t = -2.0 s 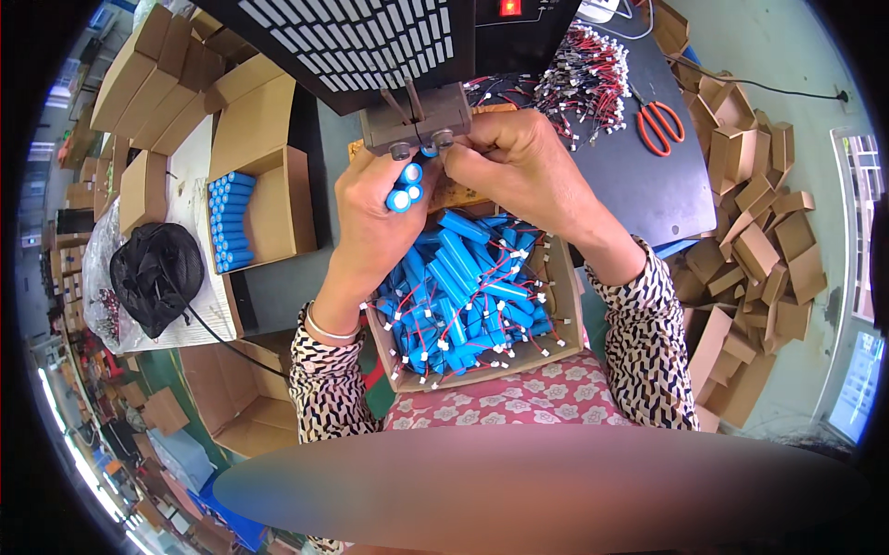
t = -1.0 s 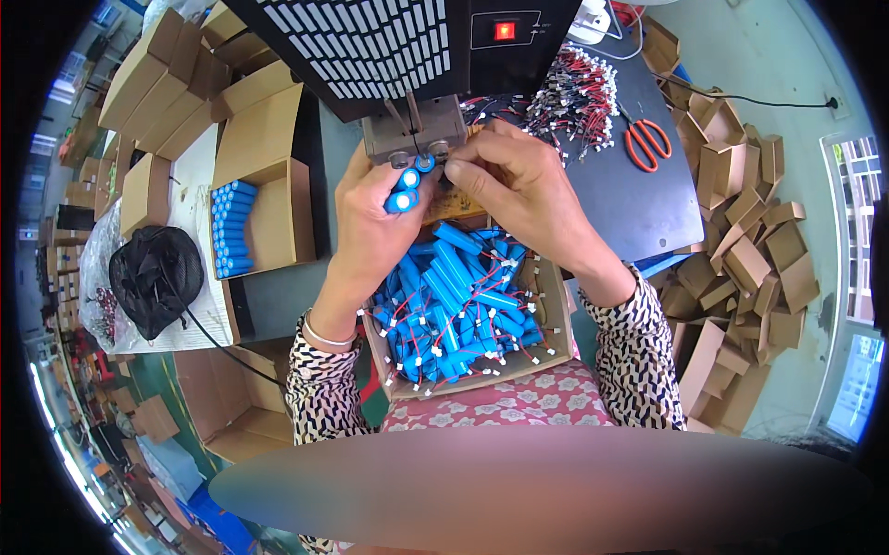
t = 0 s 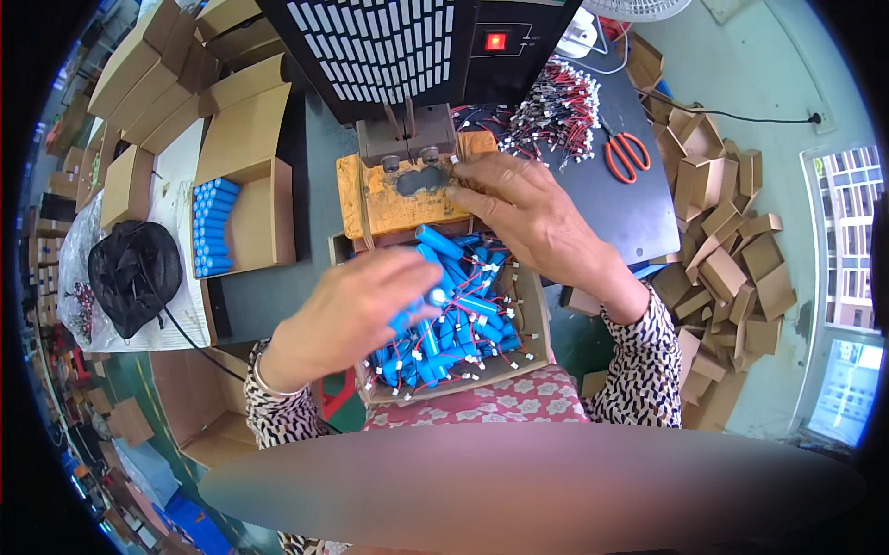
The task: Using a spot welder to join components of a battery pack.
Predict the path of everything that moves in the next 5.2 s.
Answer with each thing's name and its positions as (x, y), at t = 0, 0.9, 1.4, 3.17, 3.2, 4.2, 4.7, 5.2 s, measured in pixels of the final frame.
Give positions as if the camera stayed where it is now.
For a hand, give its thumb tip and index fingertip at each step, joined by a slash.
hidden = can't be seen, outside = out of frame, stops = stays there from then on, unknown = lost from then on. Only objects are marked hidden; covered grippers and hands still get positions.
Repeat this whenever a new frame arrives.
bunch of blue battery cells: (414, 308) (398, 186) (407, 188) (429, 267) (436, 275) (391, 196) (399, 177) (403, 187)
red and black wire with white plug: hidden (428, 171) hidden (466, 268) (465, 282) hidden hidden hidden
red and black wire with white plug: hidden hidden hidden hidden hidden (544, 175) (481, 178) (480, 178)
left hand: (430, 295)/(431, 265) (416, 182)/(422, 160) (418, 181)/(421, 169) (440, 252)/(440, 226) (446, 271)/(446, 246) (407, 192)/(406, 170) (414, 177)/(414, 160) (407, 188)/(419, 155)
right hand: (494, 217)/(468, 193) (446, 172)/(445, 172) (438, 169)/(437, 170) (559, 151)/(551, 151) (559, 158)/(554, 157) (558, 185)/(555, 174) (520, 184)/(511, 169) (434, 169)/(440, 176)

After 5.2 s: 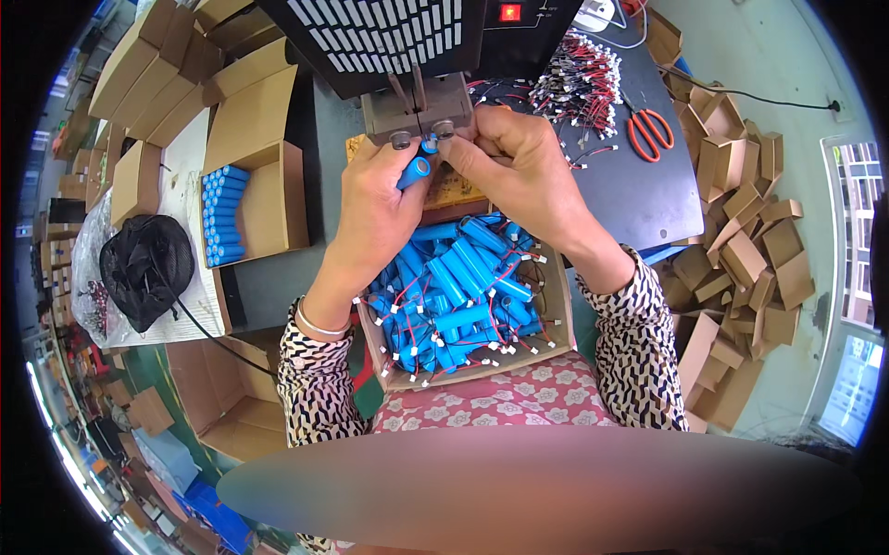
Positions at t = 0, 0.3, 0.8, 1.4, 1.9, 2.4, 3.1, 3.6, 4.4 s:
bunch of blue battery cells: (417, 165) (422, 161) (442, 163) (429, 156) (417, 164) (409, 269) (415, 142) (425, 143) (399, 150)
red and black wire with white plug: (498, 155) (498, 155) (497, 156) (453, 143) (462, 206) (471, 271) hidden hidden hidden
red and black wire with white plug: hidden hidden hidden hidden hidden hidden (517, 158) (497, 151) (456, 138)
left hand: (421, 166)/(432, 132) (422, 162)/(436, 130) (445, 166)/(426, 151) (439, 159)/(431, 139) (428, 164)/(428, 136) (435, 253)/(424, 226) (420, 153)/(420, 131) (426, 156)/(432, 126) (423, 153)/(412, 143)
right hand: (449, 146)/(456, 153) (451, 142)/(463, 151) (516, 170)/(511, 157) (471, 150)/(468, 148) (448, 144)/(458, 146) (588, 144)/(584, 139) (552, 164)/(544, 151) (441, 138)/(450, 148) (486, 155)/(484, 144)

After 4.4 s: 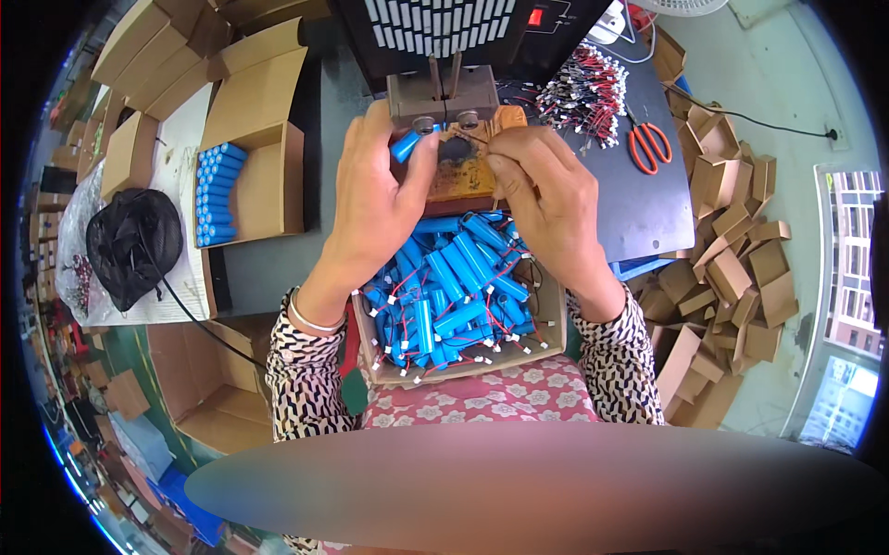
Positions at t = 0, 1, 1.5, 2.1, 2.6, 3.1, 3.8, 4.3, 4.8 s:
bunch of blue battery cells: (408, 144) (435, 140) hidden hidden hidden hidden hidden hidden hidden
bunch of blue battery cells: hidden hidden hidden hidden hidden (221, 169) (389, 147) (356, 133) (390, 157)
orange-handled cutters: (646, 143) (646, 143) (646, 143) (648, 129) (649, 120) stops
red and black wire with white plug: hidden hidden hidden (552, 174) (521, 154) (523, 171) (556, 172) (578, 192) (533, 172)
left hand: (432, 149)/(422, 138) (437, 154)/(442, 136) (264, 215)/(265, 193) (226, 211)/(224, 207) (218, 240)/(214, 231) (229, 180)/(222, 167) (415, 137)/(395, 130) (387, 119)/(367, 104) (423, 155)/(417, 132)
right hand: (498, 155)/(497, 144) (457, 140)/(459, 140) (571, 193)/(565, 168) (645, 149)/(646, 137) (547, 181)/(549, 172) (561, 193)/(563, 180) (590, 202)/(589, 167) (601, 197)/(585, 189) (545, 194)/(533, 174)

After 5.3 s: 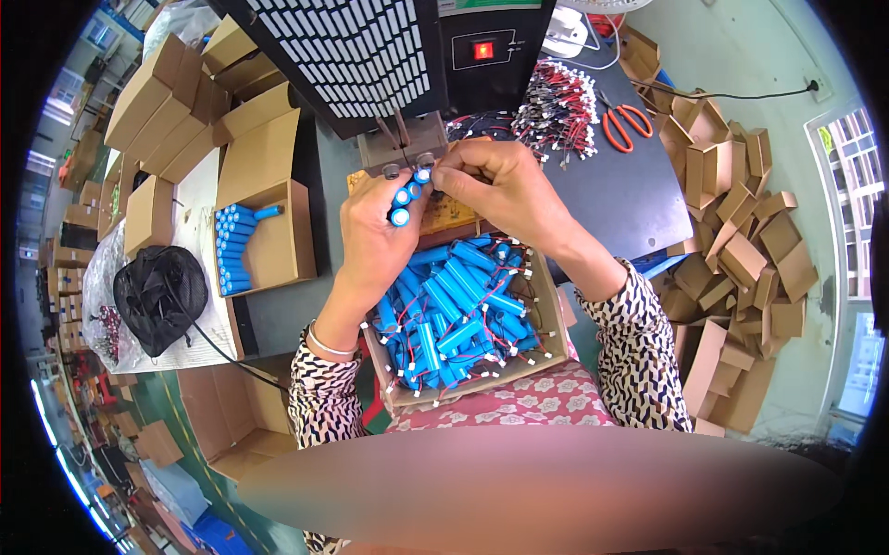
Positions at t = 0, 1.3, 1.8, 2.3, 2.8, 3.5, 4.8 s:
bunch of blue battery cells: (406, 198) (381, 208) (386, 204) (403, 205) (404, 205) (392, 208) (388, 196)
red and black wire with white plug: (433, 169) (445, 215) (431, 221) hidden hidden hidden hidden
left hand: (422, 189)/(416, 171) (409, 203)/(388, 195) (411, 193)/(398, 185) (415, 195)/(413, 174) (416, 201)/(412, 177) (412, 193)/(410, 171) (411, 193)/(410, 180)
right hand: (440, 173)/(444, 180) (486, 247)/(476, 230) (450, 264)/(453, 256) (431, 174)/(439, 177) (430, 179)/(440, 180) (534, 158)/(531, 149) (574, 167)/(559, 147)

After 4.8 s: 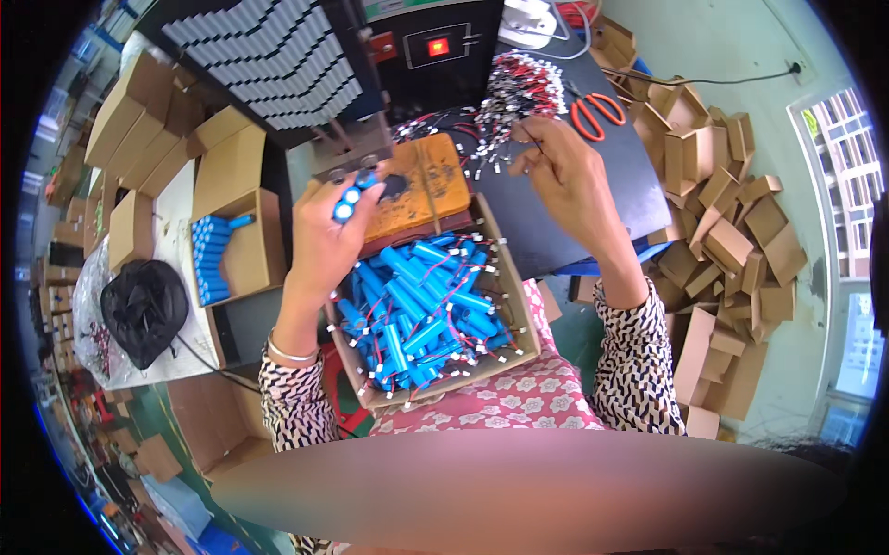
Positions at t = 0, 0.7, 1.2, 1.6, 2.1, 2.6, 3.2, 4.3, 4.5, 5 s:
bunch of blue battery cells: (351, 197) (368, 200) (374, 194) (325, 222) (365, 199) (361, 207) (335, 214) (374, 197) stops
red and black wire with white plug: (528, 143) (384, 177) (415, 178) (396, 207) (395, 175) hidden hidden hidden hidden hidden
red and black wire with white plug: hidden hidden hidden hidden hidden hidden hidden (391, 186) (399, 182) (417, 175)
left hand: (375, 193)/(373, 179) (379, 196)/(376, 168) (389, 188)/(383, 168) (357, 208)/(346, 196) (383, 190)/(378, 169) (380, 193)/(381, 166) (358, 207)/(356, 193) (385, 192)/(387, 173) stops
right hand: (540, 156)/(523, 137) (390, 180)/(400, 185) (415, 183)/(419, 167) (446, 239)/(412, 216) (404, 182)/(405, 178) (390, 173)/(399, 176) (468, 216)/(459, 210) (402, 181)/(406, 182) (391, 174)/(399, 181) (417, 180)/(411, 163)

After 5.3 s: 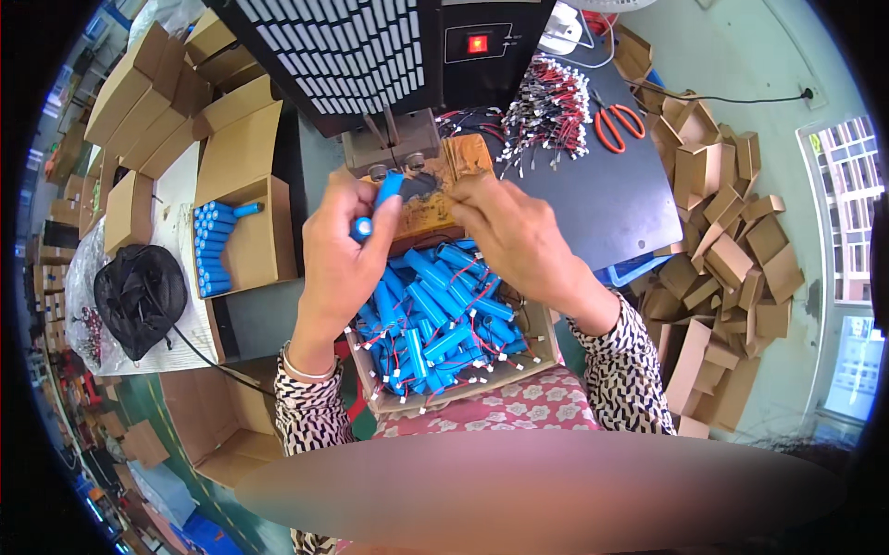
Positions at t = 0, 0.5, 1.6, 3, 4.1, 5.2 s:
bunch of blue battery cells: (372, 212) (381, 194) (393, 194) (295, 207) (393, 200) (409, 179)
red and black wire with white plug: hidden hidden hidden (595, 175) (517, 174) (422, 179)
left hand: (395, 201)/(381, 193) (414, 177)/(406, 166) (412, 188)/(409, 171) (316, 196)/(331, 188) (404, 205)/(400, 194) (407, 195)/(408, 168)
right hand: (460, 214)/(456, 189) (449, 181)/(446, 167) (455, 156)/(458, 163) (599, 183)/(596, 169) (540, 172)/(533, 174) (427, 181)/(429, 202)

